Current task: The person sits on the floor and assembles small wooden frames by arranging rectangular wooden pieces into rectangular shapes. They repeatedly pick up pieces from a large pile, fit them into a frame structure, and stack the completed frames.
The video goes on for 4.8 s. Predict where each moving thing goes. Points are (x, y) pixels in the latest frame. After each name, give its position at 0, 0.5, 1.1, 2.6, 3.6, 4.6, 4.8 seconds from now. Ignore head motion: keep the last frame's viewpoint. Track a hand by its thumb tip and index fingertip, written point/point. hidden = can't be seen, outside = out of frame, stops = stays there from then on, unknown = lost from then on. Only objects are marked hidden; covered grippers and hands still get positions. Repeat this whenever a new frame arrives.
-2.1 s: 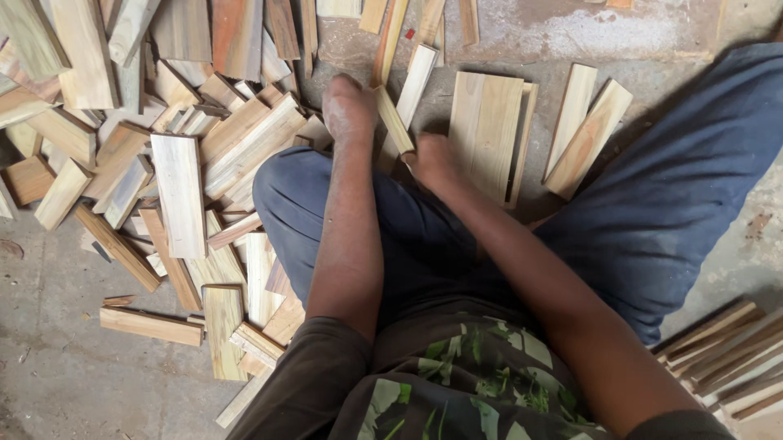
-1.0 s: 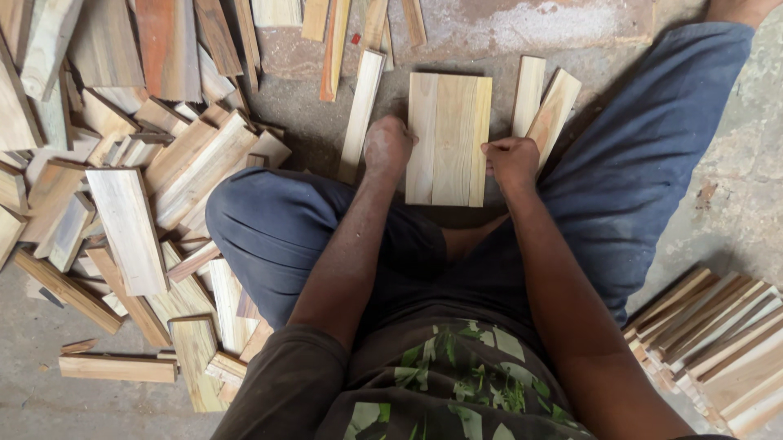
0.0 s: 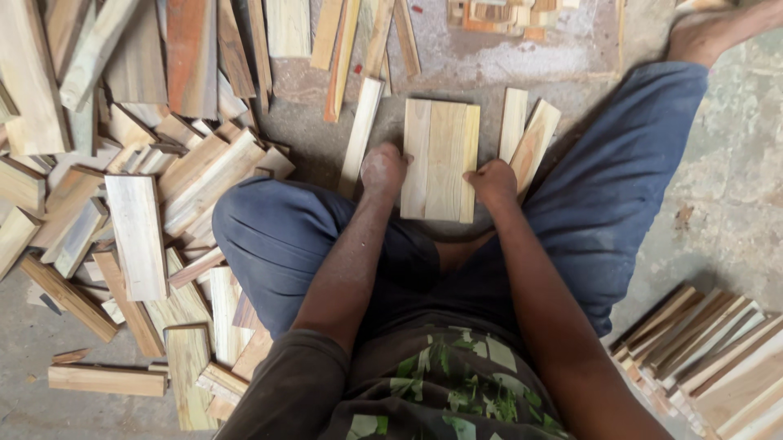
narrow yellow wooden strip: (470, 163) (477, 139) outside outside stops
medium pale wooden slat: (416, 159) (409, 155) (411, 120) (502, 99) outside outside outside
wide pale wooden plank: (445, 161) (447, 155) (447, 155) (447, 155) (446, 149) (452, 145) (473, 113)
left hand: (412, 156)/(395, 158) (411, 158)/(395, 157) (407, 128)/(403, 131) (431, 116)/(425, 117) (441, 156)/(428, 156) (448, 142)/(444, 139) (457, 106)/(461, 106)
right hand: (464, 174)/(477, 184) (470, 170)/(496, 145) (538, 5)/(541, 25) (511, 113)/(507, 105) outside (727, 187)/(769, 186) (660, 178)/(701, 164)

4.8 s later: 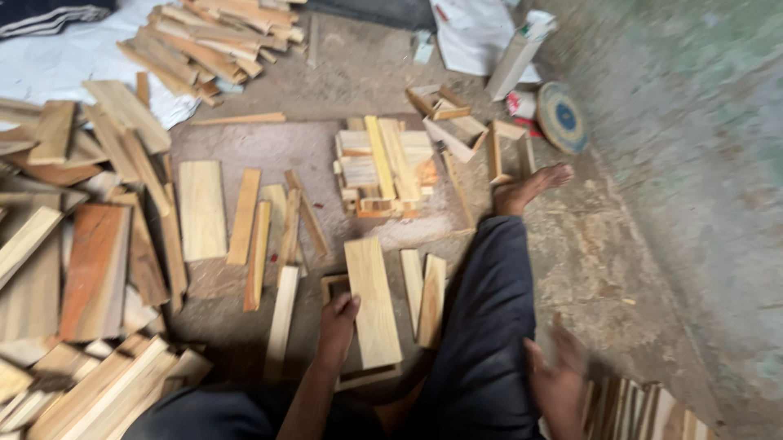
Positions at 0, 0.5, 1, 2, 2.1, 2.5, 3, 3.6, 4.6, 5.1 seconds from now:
wide pale wooden plank: (372, 303) (347, 314) (343, 316) (345, 305) (342, 325) (334, 312) (339, 296) (278, 287) (314, 294) (323, 316)
rectangular wooden frame: (358, 330) (358, 330) (358, 330) (358, 330) (358, 330) (358, 330) (358, 330) (376, 307) (415, 275) (368, 347)
left hand: (359, 299)/(362, 297) (336, 304)/(340, 312) (332, 305)/(338, 310) (322, 306)/(331, 304) (328, 323)/(330, 320) (323, 300)/(326, 302) (331, 292)/(326, 292) (269, 286)/(271, 284) (297, 293)/(290, 296) (314, 305)/(314, 305)
right hand: (517, 326)/(536, 310) (509, 285)/(533, 278) (527, 258)/(547, 254) (360, 328)/(358, 320) (363, 339)/(363, 330) (528, 284)/(556, 275) (621, 351)/(623, 352) (404, 315)/(411, 312) (438, 293)/(447, 291) (386, 320)/(391, 317)

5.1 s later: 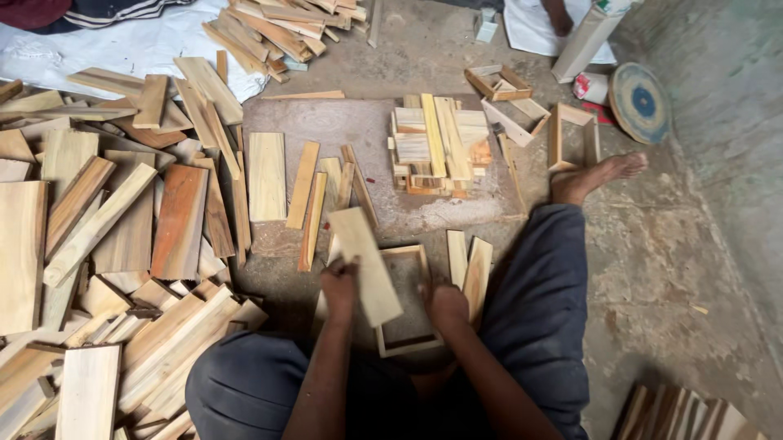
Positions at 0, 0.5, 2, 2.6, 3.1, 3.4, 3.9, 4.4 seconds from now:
wide pale wooden plank: (365, 266) (490, 161) (462, 161) stops
bunch of brown striped planks: hidden hidden outside outside (425, 281) (394, 292) stops
left hand: (358, 253)/(359, 254) (393, 248)/(390, 246) (395, 258)/(392, 255) (364, 290)/(356, 289) (351, 281)/(355, 293) (367, 296)/(359, 296) stops
right hand: (426, 276)/(430, 274) (495, 173)/(498, 173) outside (657, 325)/(664, 326) (468, 294)/(465, 291) (420, 304)/(427, 303) (424, 296)/(425, 292) (413, 270)/(409, 260)

